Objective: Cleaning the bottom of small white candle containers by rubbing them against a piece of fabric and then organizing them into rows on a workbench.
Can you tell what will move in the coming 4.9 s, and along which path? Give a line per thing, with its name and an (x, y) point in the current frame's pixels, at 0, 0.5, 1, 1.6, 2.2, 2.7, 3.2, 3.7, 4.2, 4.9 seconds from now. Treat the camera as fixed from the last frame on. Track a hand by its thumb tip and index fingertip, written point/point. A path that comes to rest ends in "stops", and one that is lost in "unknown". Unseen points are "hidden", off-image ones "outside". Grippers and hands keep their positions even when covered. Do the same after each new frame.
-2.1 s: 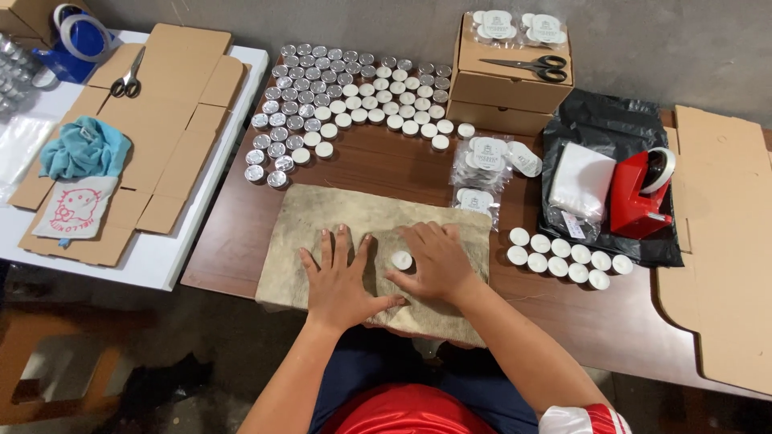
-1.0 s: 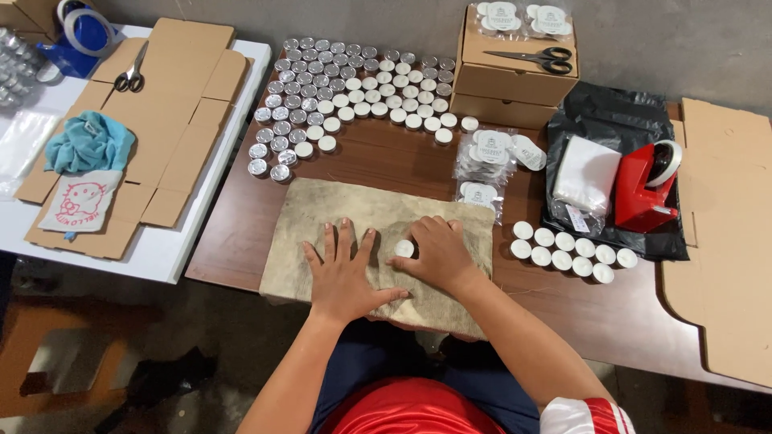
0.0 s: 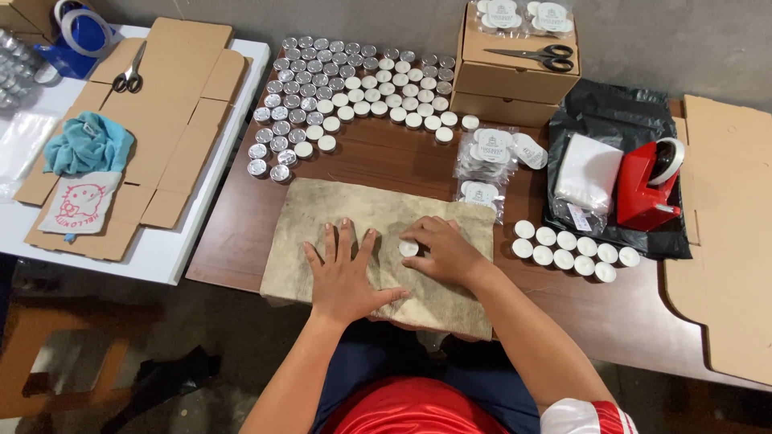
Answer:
white tealight candle: (409, 247) (412, 251) (413, 251) (412, 250) (406, 260) (434, 237) (635, 281) (632, 279) stops
white tealight candle: (444, 134) (444, 134) (444, 134) (444, 134) (444, 134) (444, 134) (444, 134) (444, 134) (440, 137) (408, 201)
right hand: (398, 263)/(401, 239) (395, 271)/(411, 245) (402, 269)/(407, 241) (404, 265)/(407, 243) (398, 274)/(397, 256) (427, 244)/(429, 229) (621, 285)/(651, 270) (572, 263)/(590, 259) (429, 162)/(433, 138) (407, 213)/(406, 203)

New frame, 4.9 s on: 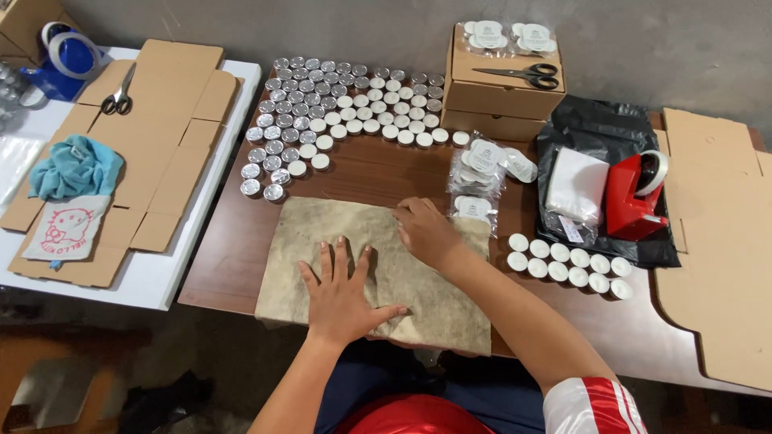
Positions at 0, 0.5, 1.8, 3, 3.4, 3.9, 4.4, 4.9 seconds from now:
white tealight candle: (402, 217) (404, 278) (404, 278) (405, 261) (402, 271) (400, 266) (402, 253) (397, 276)
right hand: (402, 229)/(400, 220) (438, 230)/(436, 190) (403, 297)/(394, 260) (399, 270)/(401, 251) (399, 283)/(401, 262) (395, 281)/(397, 258) (398, 259)/(402, 245) (392, 289)/(398, 270)

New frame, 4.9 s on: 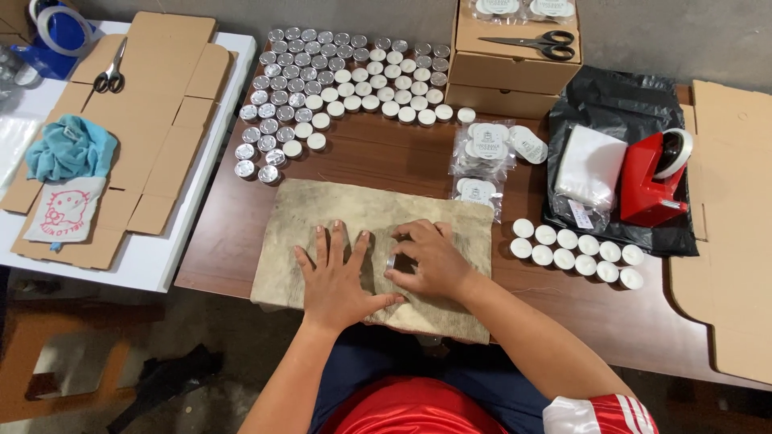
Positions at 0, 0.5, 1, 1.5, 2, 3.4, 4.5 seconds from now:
white tealight candle: (392, 262) (395, 247) (394, 257) (391, 268) (392, 261) (652, 265) (651, 263)
right hand: (387, 274)/(394, 255) (388, 260)/(395, 238) (391, 251)/(390, 246) (386, 281)/(393, 264) (384, 273)/(389, 252) (650, 278)/(661, 257) (496, 271)/(535, 242)

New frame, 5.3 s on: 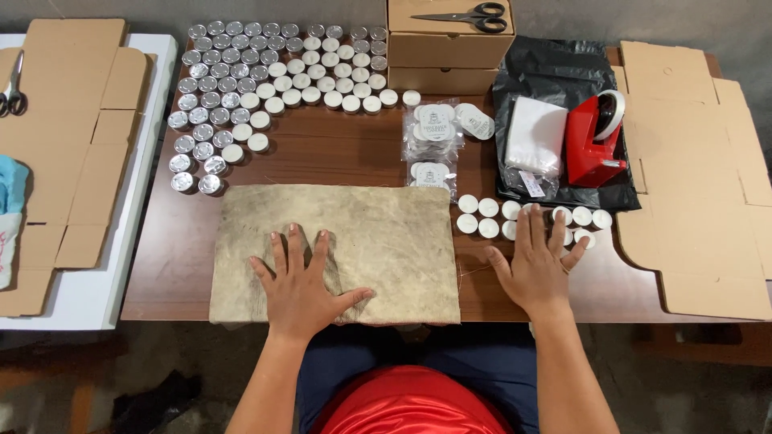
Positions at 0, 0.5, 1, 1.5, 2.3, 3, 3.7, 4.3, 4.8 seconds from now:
white tealight candle: (372, 104) (372, 104) (372, 104) (372, 104) hidden hidden (349, 216) (360, 241) (359, 245)
white tealight candle: (351, 104) (351, 104) (351, 104) (351, 104) (346, 139) (340, 140) (306, 210) stops
left hand: (375, 293)/(324, 232) (369, 296)/(324, 230) (375, 293)/(322, 234) (373, 291)/(322, 234) (369, 291)/(322, 234) (370, 290)/(322, 233) (375, 292)/(308, 231) stops
right hand: (487, 248)/(524, 216) (545, 241)/(580, 215) (536, 241)/(574, 215) (353, 178)/(350, 151) (338, 145)/(342, 127) (338, 149)/(345, 133) (346, 235)/(344, 205) (360, 249)/(359, 227) (358, 258)/(357, 233)

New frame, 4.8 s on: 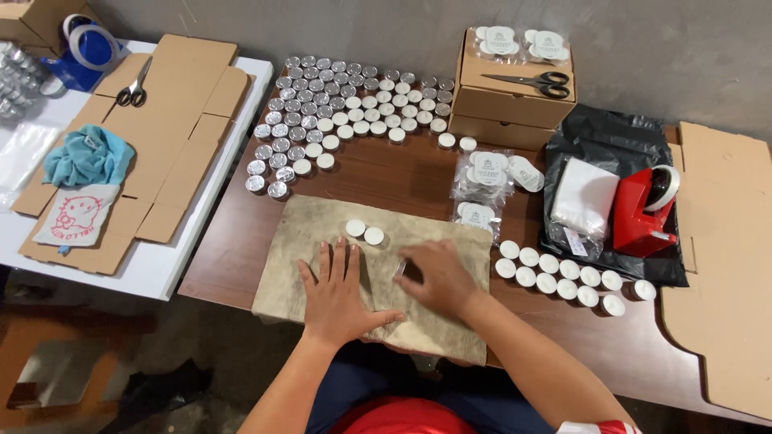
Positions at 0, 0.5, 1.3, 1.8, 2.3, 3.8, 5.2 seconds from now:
white tealight candle: (401, 269) (401, 264) (406, 254) (405, 270) (404, 254) (402, 254) (393, 281)
right hand: (394, 282)/(396, 259) (393, 277)/(402, 251) (400, 269)/(409, 242) (403, 268)/(399, 256) (400, 262)/(408, 245) (400, 267)/(406, 246) (388, 296)/(391, 274)

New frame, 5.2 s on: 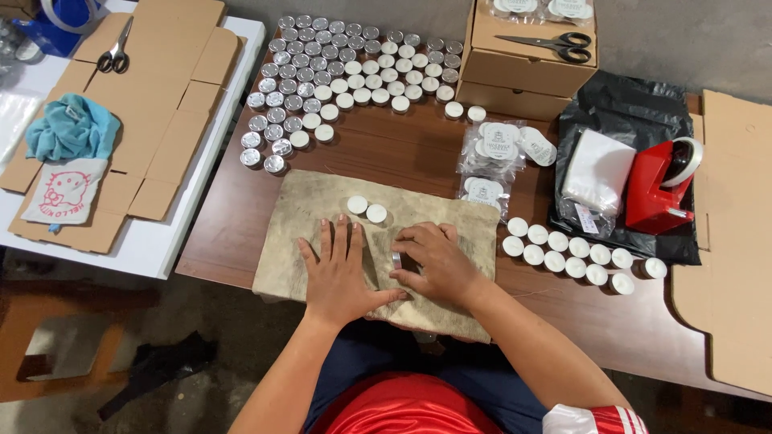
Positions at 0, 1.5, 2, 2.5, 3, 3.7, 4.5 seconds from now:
white tealight candle: (397, 260) (402, 268) (428, 232) (657, 289) (657, 293) (650, 291) (650, 291)
white tealight candle: (376, 213) (376, 213) (376, 213) (376, 213) (376, 213) (375, 211) (395, 268)
right hand: (392, 274)/(394, 252) (398, 280)/(398, 260) (420, 241)/(426, 224) (646, 292)/(662, 276) (656, 294)/(676, 287) (364, 230)/(374, 200) (389, 280)/(388, 260)

